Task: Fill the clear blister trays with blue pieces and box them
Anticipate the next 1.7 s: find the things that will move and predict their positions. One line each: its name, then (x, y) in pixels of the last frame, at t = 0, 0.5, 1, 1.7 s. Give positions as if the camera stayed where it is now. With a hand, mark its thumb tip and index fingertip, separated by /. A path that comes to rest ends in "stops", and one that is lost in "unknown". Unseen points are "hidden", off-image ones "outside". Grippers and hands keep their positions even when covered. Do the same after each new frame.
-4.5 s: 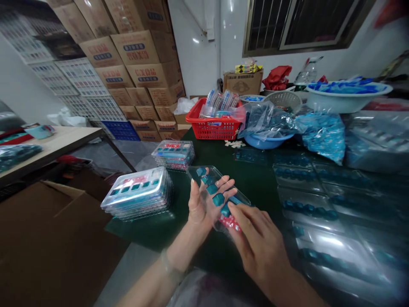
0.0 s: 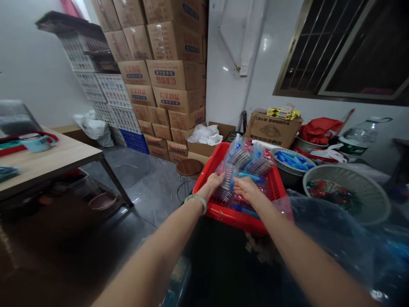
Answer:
stack of clear filled trays: hidden (226, 183) (228, 166) (303, 188)

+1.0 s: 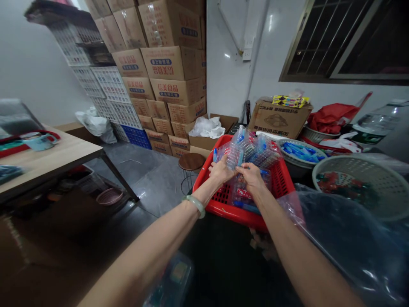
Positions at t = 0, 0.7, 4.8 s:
stack of clear filled trays: (229, 160) (296, 179) hidden
left hand: (240, 169)/(227, 157) (338, 290)/(316, 193) unknown
right hand: (236, 167)/(241, 165) (354, 276)/(365, 266) unknown

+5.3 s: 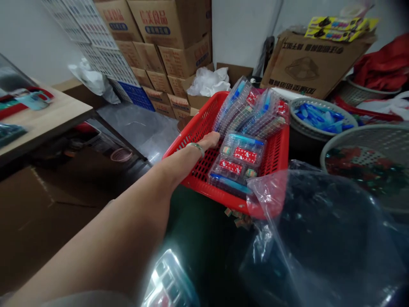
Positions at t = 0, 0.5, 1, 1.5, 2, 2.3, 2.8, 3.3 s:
red patterned packet: hidden (203, 292) hidden hidden hidden hidden hidden outside
left hand: (223, 141)/(222, 138) (251, 305)/(250, 297) unknown

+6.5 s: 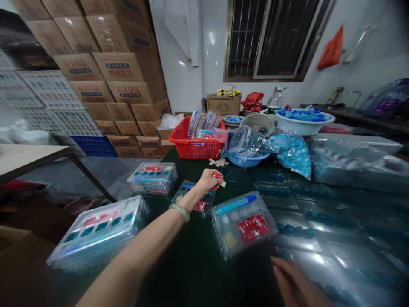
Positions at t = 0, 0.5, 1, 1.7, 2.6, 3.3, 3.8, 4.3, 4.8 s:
red patterned packet: (217, 176) (223, 179) (222, 184) stops
small pale eraser: (223, 183) (233, 187) (233, 187) hidden hidden hidden hidden hidden hidden
clear tray with pen and red packet: (244, 219) (244, 219) (248, 214) (232, 201) (218, 266) (214, 256) (217, 262) (215, 242) (215, 242)
left hand: (225, 178)/(224, 178) (228, 182)/(231, 177) (264, 254)/(260, 198) (236, 221)/(241, 178) (207, 301)/(229, 257) (178, 232)/(183, 233) (204, 257)/(209, 233) (190, 246)/(190, 225) (181, 228)/(180, 215)

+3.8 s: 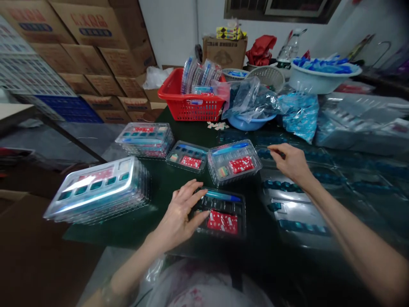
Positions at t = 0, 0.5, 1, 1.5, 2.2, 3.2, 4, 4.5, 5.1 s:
clear tray with pen and red packet: (219, 213) (219, 197) (219, 197) (219, 197) (219, 197) (217, 217) (221, 220) (224, 234) (220, 216)
clear blister tray with teal pieces: (231, 137) (231, 137) (232, 138) (236, 134) (282, 140) (183, 186) (193, 182) (211, 208) (220, 210)
left hand: (206, 209)/(210, 190) (192, 201)/(189, 183) (180, 186)/(178, 175) (177, 185)/(175, 173) (204, 193)/(197, 171) (153, 176)/(191, 164) (164, 173)/(199, 159) (166, 207)/(200, 179) (197, 207)/(189, 218)
right hand: (273, 152)/(268, 148) (250, 143)/(245, 138) (245, 142)/(241, 138) (251, 138)/(248, 135) (310, 159)/(309, 149) (234, 244)/(230, 232) (249, 236)/(250, 217) (250, 249)/(249, 244) (246, 213)/(246, 203)

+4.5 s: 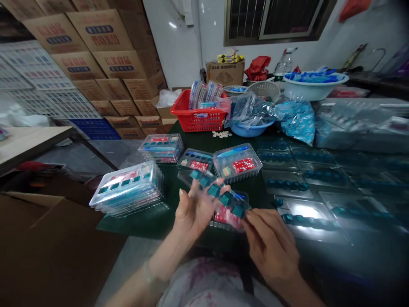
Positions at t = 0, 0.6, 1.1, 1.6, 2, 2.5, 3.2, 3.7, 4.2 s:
clear tray with pen and red packet: (227, 211) (225, 209) (228, 210) (200, 192) (199, 160) stops
clear blister tray with teal pieces: (215, 192) (225, 204) (229, 205) (201, 187) (200, 157) stops
clear tray with pen and red packet: (237, 159) (237, 159) (237, 159) (237, 159) (237, 159) (237, 159) (248, 150) (243, 220) (230, 222)
left hand: (182, 186)/(206, 171) (206, 201)/(198, 211) (232, 240)/(236, 193) (192, 209)/(209, 171) (193, 170)/(209, 148) (208, 169)/(214, 142) (249, 159)/(250, 131) (233, 232)/(252, 196) (271, 213)/(283, 210)
right hand: (249, 225)/(245, 215) (250, 207)/(249, 199) (247, 208)/(248, 199) (240, 200)/(242, 183) (225, 182)/(218, 168) (247, 189)/(242, 173) (295, 232)/(289, 229) (298, 236)/(292, 239) (346, 251)/(338, 234)

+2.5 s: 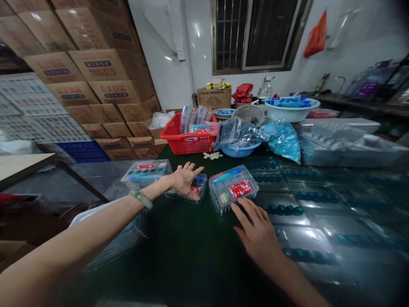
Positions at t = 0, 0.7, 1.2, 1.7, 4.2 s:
clear tray with pen and red packet: (233, 185) (238, 175) (238, 263) (224, 266) (224, 266)
clear blister tray with teal pieces: (308, 256) (308, 256) (312, 255) (310, 266) outside
left hand: (199, 199)/(205, 167) (239, 186)/(239, 157) (226, 284)/(245, 233) (269, 251)/(281, 246) outside
right hand: (241, 222)/(233, 204) (298, 274)/(291, 269) (303, 280)/(297, 284) (358, 300)/(345, 275) outside

